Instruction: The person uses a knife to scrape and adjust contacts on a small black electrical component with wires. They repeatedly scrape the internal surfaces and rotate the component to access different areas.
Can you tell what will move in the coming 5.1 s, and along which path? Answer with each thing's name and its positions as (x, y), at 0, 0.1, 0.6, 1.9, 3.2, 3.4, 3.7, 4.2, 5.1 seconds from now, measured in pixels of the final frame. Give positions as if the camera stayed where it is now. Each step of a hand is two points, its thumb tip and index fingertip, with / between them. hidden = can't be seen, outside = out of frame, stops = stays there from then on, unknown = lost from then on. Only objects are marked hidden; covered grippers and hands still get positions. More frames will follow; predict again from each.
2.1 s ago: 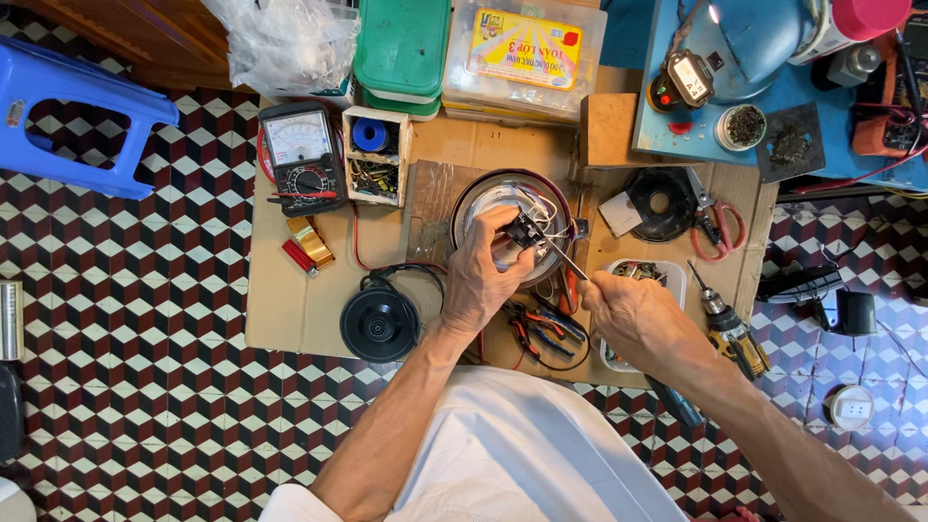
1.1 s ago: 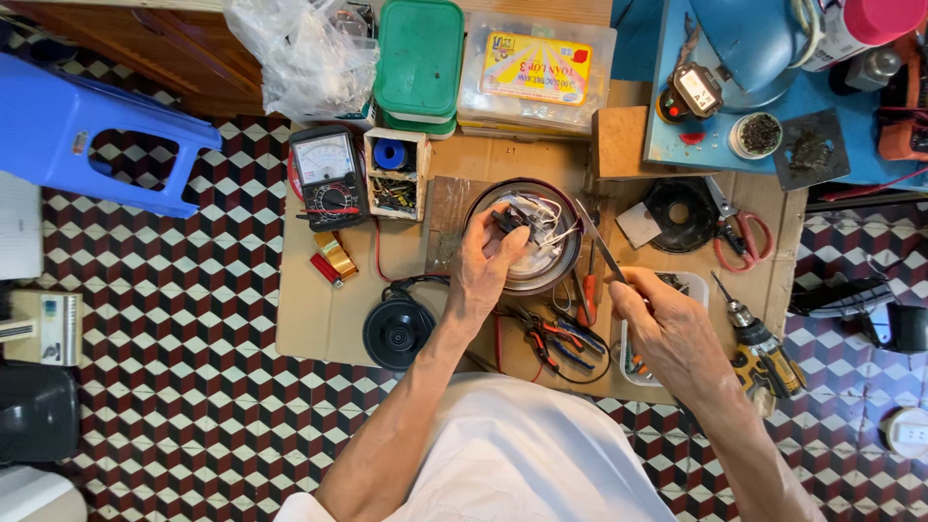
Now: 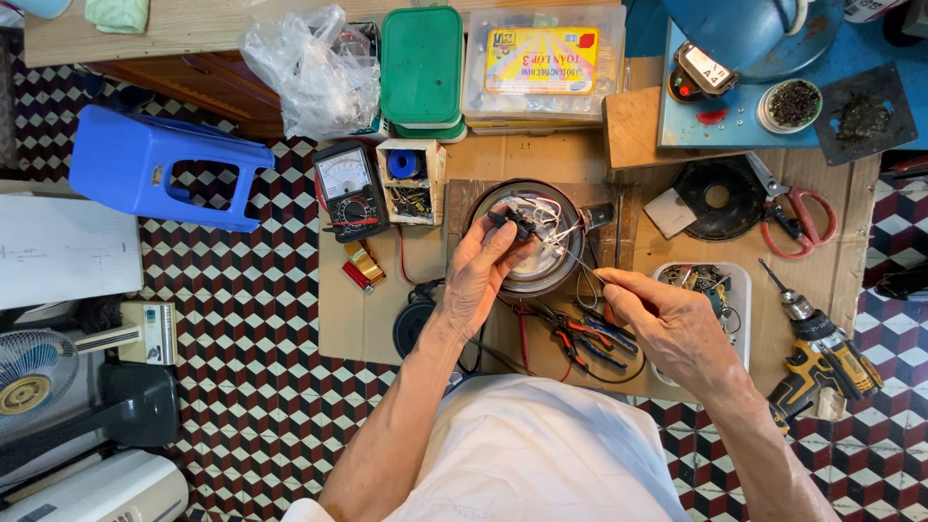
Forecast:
small black electrical component with metal plate and wires: (519, 222) (518, 222) (516, 226) (511, 230) (503, 229) stops
knife with orange handle: (603, 283) (602, 283) (598, 282) (562, 314) (541, 305) (545, 303) (544, 304) (537, 312) (535, 312)
left hand: (509, 228)/(512, 207) (509, 229)/(511, 207) (517, 241)/(508, 209) (503, 251)/(495, 213) (475, 215)/(499, 207) stops
right hand: (614, 295)/(601, 277) (611, 295)/(599, 278) (601, 287)/(591, 272) (560, 295)/(540, 307) (535, 293)/(529, 320) (540, 294)/(533, 317) (539, 293)/(532, 318) (538, 284)/(530, 327) (533, 281)/(523, 323)

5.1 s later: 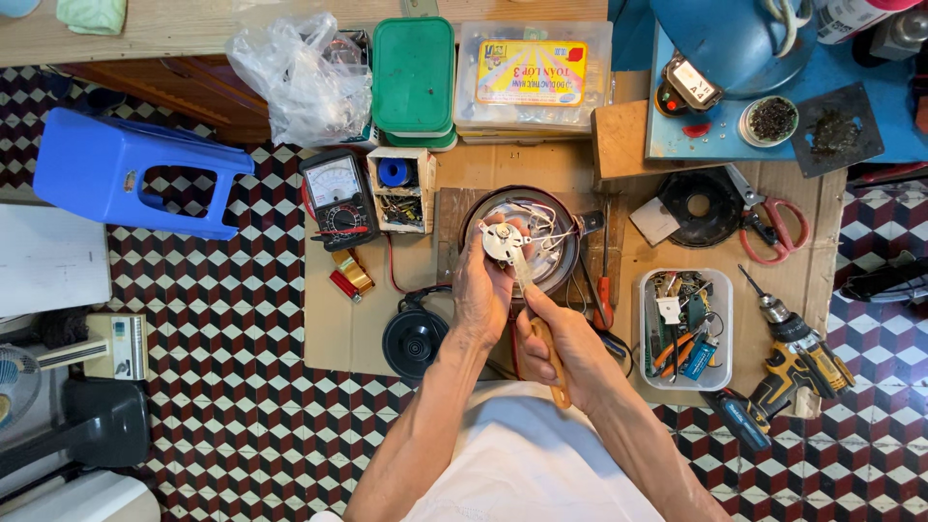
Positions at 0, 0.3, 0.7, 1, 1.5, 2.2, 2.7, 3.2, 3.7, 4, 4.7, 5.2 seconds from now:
knife with orange handle: (538, 320) (580, 321) (589, 302) (592, 294) (594, 291) (592, 294) (614, 291) (682, 338) (710, 323) stops
thin metal tool with looped end: hidden hidden hidden hidden hidden hidden (585, 293) (585, 293) (585, 293) (585, 293) (608, 294) (626, 296)
left hand: (475, 227)/(499, 219) (473, 219)/(503, 214) (485, 221)/(503, 221) (490, 222)/(506, 222) (504, 239)/(507, 225) (526, 242)/(520, 223) (525, 244)/(526, 231) (518, 243)/(513, 219) (512, 238)/(517, 229) (515, 238)/(520, 229) (514, 234)/(511, 215) (503, 232)/(513, 223)
right hand: (535, 289)/(526, 331) (567, 311)/(554, 321) (588, 297)/(572, 306) (588, 295)/(586, 286) (587, 291)/(583, 286) (585, 292)/(575, 292) (603, 294)/(594, 292) (677, 340)/(686, 329) (612, 341)/(617, 325) (562, 349)/(570, 331) (574, 275)/(588, 265) (619, 285)/(620, 280)

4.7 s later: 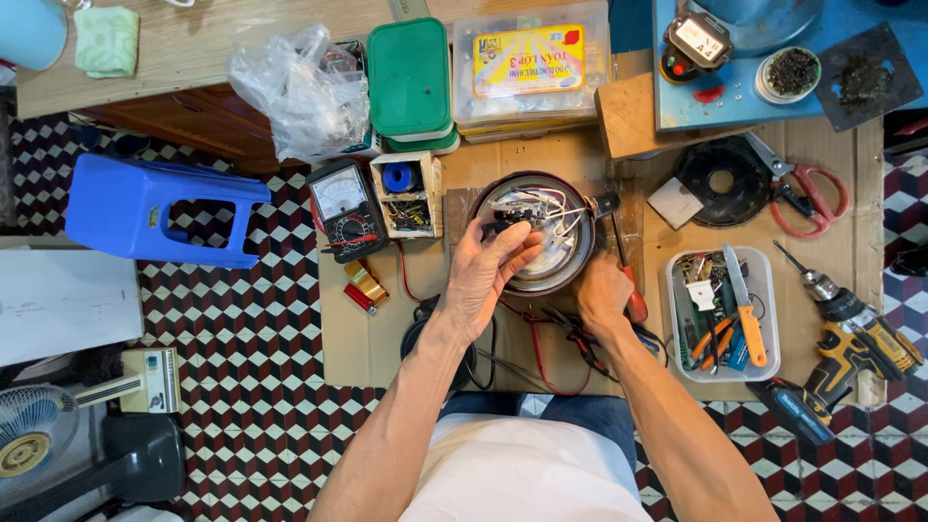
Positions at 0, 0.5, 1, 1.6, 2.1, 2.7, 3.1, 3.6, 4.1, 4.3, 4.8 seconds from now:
thin metal tool with looped end: (620, 284) (639, 284) (557, 248) (554, 246) (536, 250) (532, 250) (524, 245) (528, 238) (537, 233) (538, 234) (546, 238)
left hand: (517, 228)/(514, 212) (506, 228)/(516, 219) (498, 233)/(501, 216) (497, 237)/(501, 216) (500, 252)/(486, 215) (476, 234)/(497, 216) (483, 232)/(492, 218) (494, 231)/(497, 214) (514, 236)/(507, 211) (512, 233)/(504, 210) (515, 239)/(512, 213)
right hand: (586, 272)/(598, 261) (630, 274)/(631, 269) (575, 269)/(568, 260) (570, 264)/(565, 252) (553, 274)/(536, 250) (545, 276)/(530, 243) (531, 264)/(523, 236) (536, 259)/(527, 233) (544, 251)/(535, 227) (539, 247)/(530, 223) (555, 248)/(541, 235)

